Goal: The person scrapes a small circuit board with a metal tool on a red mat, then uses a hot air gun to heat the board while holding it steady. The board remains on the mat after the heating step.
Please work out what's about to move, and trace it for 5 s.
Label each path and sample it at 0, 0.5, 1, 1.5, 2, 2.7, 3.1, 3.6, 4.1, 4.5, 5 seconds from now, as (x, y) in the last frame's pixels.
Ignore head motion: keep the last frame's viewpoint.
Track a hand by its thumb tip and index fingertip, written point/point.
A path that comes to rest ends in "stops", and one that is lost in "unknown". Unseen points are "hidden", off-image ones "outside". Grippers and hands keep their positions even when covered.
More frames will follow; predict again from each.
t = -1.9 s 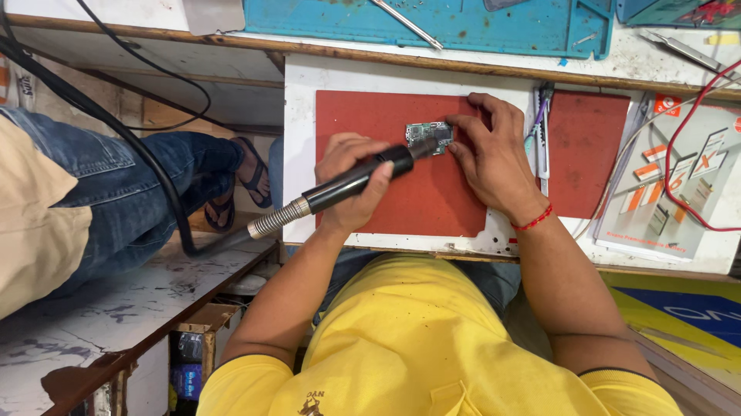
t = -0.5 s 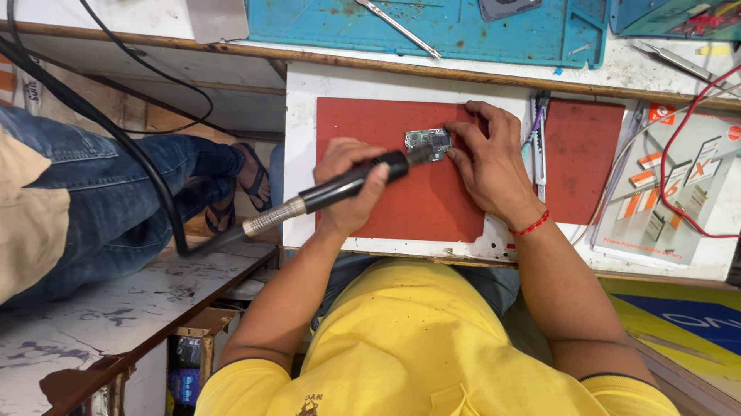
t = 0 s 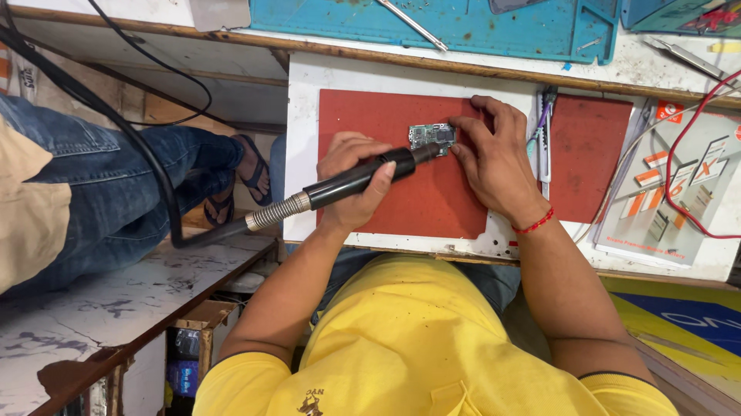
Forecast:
black hot air gun: (350, 183) (348, 181) (349, 179) (344, 173) (344, 170) (343, 175) (351, 181) (345, 177) (338, 170) (358, 181) (353, 179)

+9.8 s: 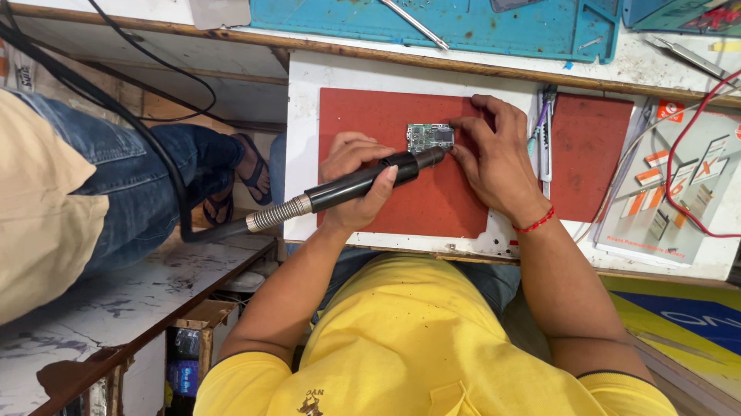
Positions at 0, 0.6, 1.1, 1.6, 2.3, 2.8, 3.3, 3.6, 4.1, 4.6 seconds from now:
black hot air gun: (351, 186) (345, 181) (341, 177) (376, 199) hidden hidden (88, 22) stops
purple and teal toothbrush: (538, 124) (538, 124) (538, 124) (538, 124) (521, 146) (513, 158) (531, 139) (522, 137) (460, 147) (452, 140)
left hand: (392, 163)/(385, 149) (388, 163)/(383, 152) (386, 158)/(381, 146) (418, 200)/(404, 162) unknown
right hand: (455, 152)/(456, 122) (453, 151)/(455, 122) (453, 152)/(455, 124) (424, 192)/(416, 148) (451, 144)/(485, 111) (517, 136)/(530, 131) (526, 144)/(540, 139) (519, 141)/(528, 132) (466, 176)/(449, 146) (466, 181)/(444, 140)

